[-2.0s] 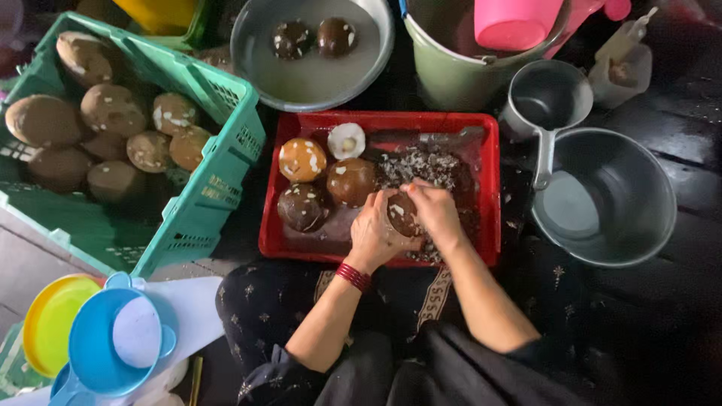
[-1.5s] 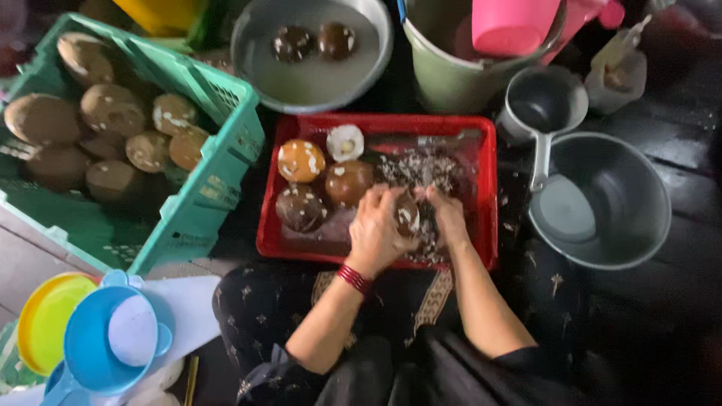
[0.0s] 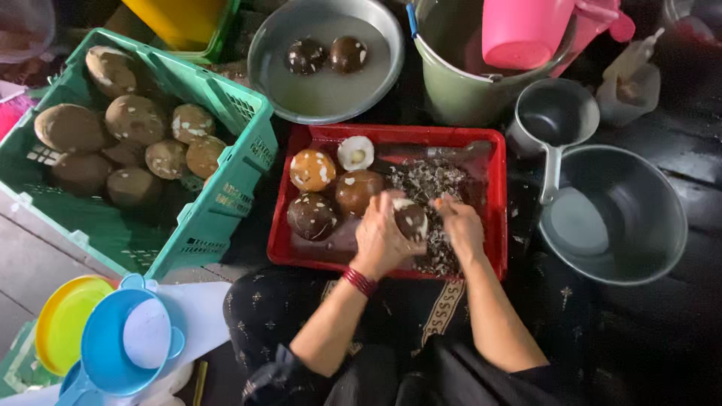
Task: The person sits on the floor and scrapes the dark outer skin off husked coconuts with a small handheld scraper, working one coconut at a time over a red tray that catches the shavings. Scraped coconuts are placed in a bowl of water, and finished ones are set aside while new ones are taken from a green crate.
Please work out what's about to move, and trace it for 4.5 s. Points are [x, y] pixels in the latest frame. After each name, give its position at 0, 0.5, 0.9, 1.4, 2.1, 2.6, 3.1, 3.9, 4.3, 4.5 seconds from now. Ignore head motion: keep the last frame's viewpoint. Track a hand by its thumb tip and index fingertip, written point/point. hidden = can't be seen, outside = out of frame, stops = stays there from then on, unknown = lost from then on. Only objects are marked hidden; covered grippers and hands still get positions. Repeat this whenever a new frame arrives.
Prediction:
coconut with brown skin and white flesh: [408, 221] [321, 57] [314, 84] [305, 25] [384, 175] [396, 225] [392, 224] [399, 222] [399, 221] [404, 226]
small dark handheld scraper: [437, 209] [439, 214] [438, 214] [436, 216] [444, 191] [431, 207] [380, 216] [434, 206] [420, 203] [413, 202]
left hand: [422, 247]/[400, 194] [338, 87]/[319, 38] [334, 101]/[308, 58] [325, 54]/[301, 2] [386, 175]/[370, 143] [417, 258]/[379, 201] [413, 231]/[391, 198] [418, 249]/[387, 200] [412, 228]/[399, 198] [417, 237]/[402, 205]
right hand: [433, 195]/[430, 194] [432, 211]/[438, 215] [430, 211]/[439, 220] [428, 214]/[439, 218] [446, 191]/[442, 197] [423, 210]/[418, 207] [404, 219]/[404, 211] [425, 201]/[419, 200] [402, 206]/[400, 204] [408, 203]/[401, 201]

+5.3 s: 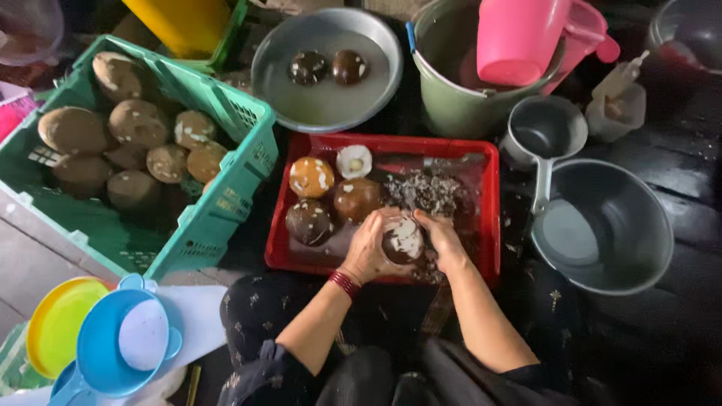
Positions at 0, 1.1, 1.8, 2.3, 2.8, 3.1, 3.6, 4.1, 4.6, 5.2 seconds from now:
small dark handheld scraper: [421, 215] [405, 216] [429, 217] [392, 226] [414, 216] [407, 212] [420, 226] [411, 212] [390, 222] [413, 213]
left hand: [412, 266]/[400, 214] [416, 254]/[391, 207] [413, 262]/[383, 210] [411, 241]/[397, 204] [413, 258]/[400, 218] [417, 255]/[398, 216] [413, 261]/[411, 218] [417, 257]/[401, 215] [418, 246]/[401, 207] [420, 257]/[401, 214]
right hand: [417, 209]/[406, 215] [407, 217]/[404, 208] [434, 208]/[425, 205] [404, 225]/[403, 216] [410, 214]/[405, 217] [410, 217]/[407, 214] [422, 211]/[413, 216] [410, 211]/[406, 208] [406, 219]/[408, 208] [418, 217]/[410, 215]

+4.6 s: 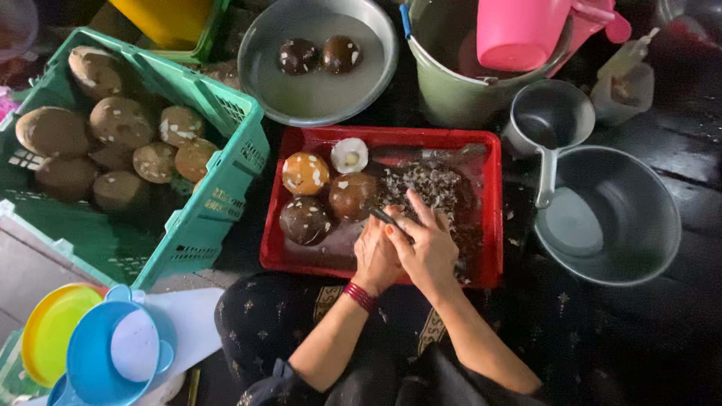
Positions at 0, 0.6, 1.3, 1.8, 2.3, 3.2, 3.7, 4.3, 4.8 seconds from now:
coconut with brown skin and white flesh: [396, 229] [401, 231] [396, 232] [410, 234] [413, 238] [406, 235] [398, 229] [409, 237] [404, 233]
small dark handheld scraper: [387, 219] [411, 209] [392, 211] [416, 207] [422, 212] [426, 212] [400, 220] [413, 208] [410, 215]
left hand: [416, 243]/[398, 203] [418, 255]/[398, 211] [413, 246]/[391, 215] [416, 252]/[401, 210] [404, 258]/[406, 213] [412, 258]/[397, 210] [416, 239]/[402, 199] [415, 264]/[406, 214] [420, 259]/[405, 212]
right hand: [404, 215]/[405, 203] [416, 213]/[408, 210] [404, 213]/[400, 201] [411, 207]/[402, 207] [422, 209]/[413, 206] [416, 217]/[412, 216] [403, 226]/[405, 213] [411, 203]/[404, 207] [417, 213]/[415, 211]

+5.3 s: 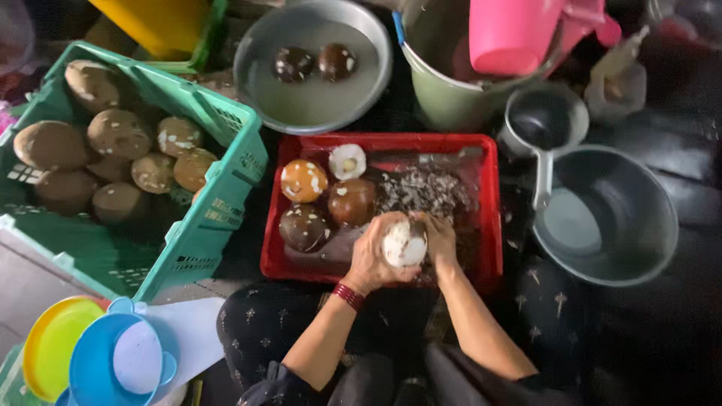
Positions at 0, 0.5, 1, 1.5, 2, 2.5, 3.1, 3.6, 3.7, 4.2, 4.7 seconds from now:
small dark handheld scraper: [420, 220] [419, 216] [416, 217] [421, 217] [426, 217] [382, 237] [428, 227] [423, 221] [428, 218] [433, 210] [390, 227]
left hand: [418, 267]/[401, 218] [421, 261]/[410, 222] [417, 266]/[404, 219] [420, 263]/[399, 213] [420, 268]/[385, 210] [422, 249]/[411, 214] [417, 261]/[410, 216] [422, 260]/[408, 222] [424, 263]/[403, 220] [422, 267]/[402, 209] [422, 250]/[411, 213]
right hand: [420, 204]/[413, 204] [414, 216]/[403, 220] [412, 223]/[409, 219] [410, 227]/[414, 214] [422, 223]/[418, 222] [410, 231]/[413, 221] [422, 204]/[411, 208] [411, 207]/[399, 220] [419, 218]/[416, 206] [428, 218]/[421, 217] [406, 229]/[412, 221]

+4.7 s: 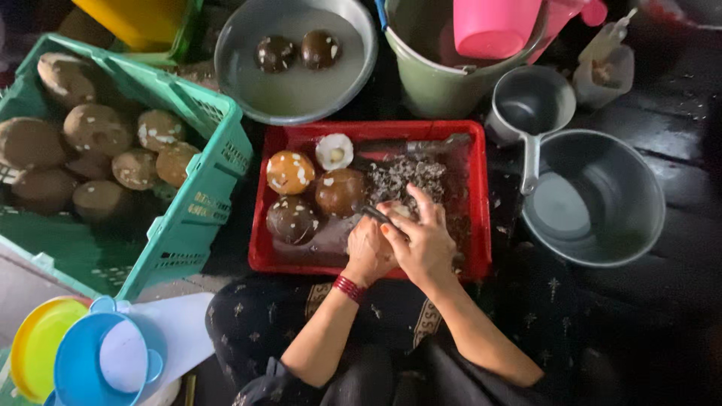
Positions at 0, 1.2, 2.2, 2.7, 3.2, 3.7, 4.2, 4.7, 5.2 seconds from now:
small dark handheld scraper: [378, 215] [410, 199] [372, 216] [410, 197] [426, 208] [388, 213] [420, 198] [428, 191] [433, 198]
left hand: [411, 238]/[399, 201] [412, 248]/[393, 205] [412, 230]/[402, 204] [412, 245]/[394, 204] [410, 233]/[378, 203] [415, 232]/[401, 191] [411, 244]/[398, 199] [410, 248]/[388, 206] [409, 261]/[364, 194]
right hand: [394, 217]/[400, 209] [403, 193]/[391, 193] [403, 216]/[403, 212] [400, 204]/[398, 197] [424, 193]/[413, 195] [406, 217]/[406, 205] [408, 203]/[404, 201] [432, 194]/[425, 189] [438, 192]/[427, 190]

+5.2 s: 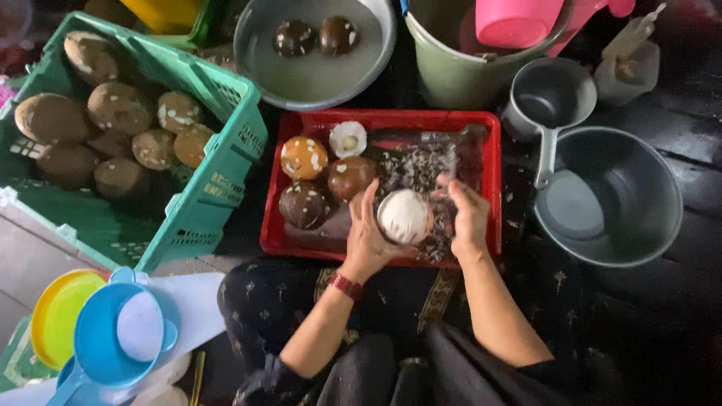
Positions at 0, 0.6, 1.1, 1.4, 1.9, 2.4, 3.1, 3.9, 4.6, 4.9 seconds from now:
coconut with brown skin and white flesh: [404, 217] [401, 213] [342, 187] [339, 182] [357, 191] [354, 190] [344, 188] [351, 189] [331, 91] [328, 82]
large metal knife: [431, 138] [431, 138] [419, 135] [433, 146] [373, 202] [369, 200] [369, 207] [360, 191] [356, 91] hidden
left hand: [416, 253]/[374, 184] [417, 238]/[392, 187] [323, 200]/[338, 177] [312, 196]/[333, 169] [329, 196]/[353, 178] [321, 206]/[338, 174] [307, 180]/[345, 169] [315, 185]/[342, 175] [346, 93]/[308, 72] [329, 83]/[310, 55]
right hand: [449, 186]/[438, 183] [433, 195]/[436, 191] [435, 141]/[430, 123] [445, 153]/[454, 133] [395, 245]/[395, 231] [385, 242]/[384, 239] [391, 246]/[389, 234] [382, 228]/[397, 205] [355, 94]/[343, 65] [344, 86]/[349, 86]

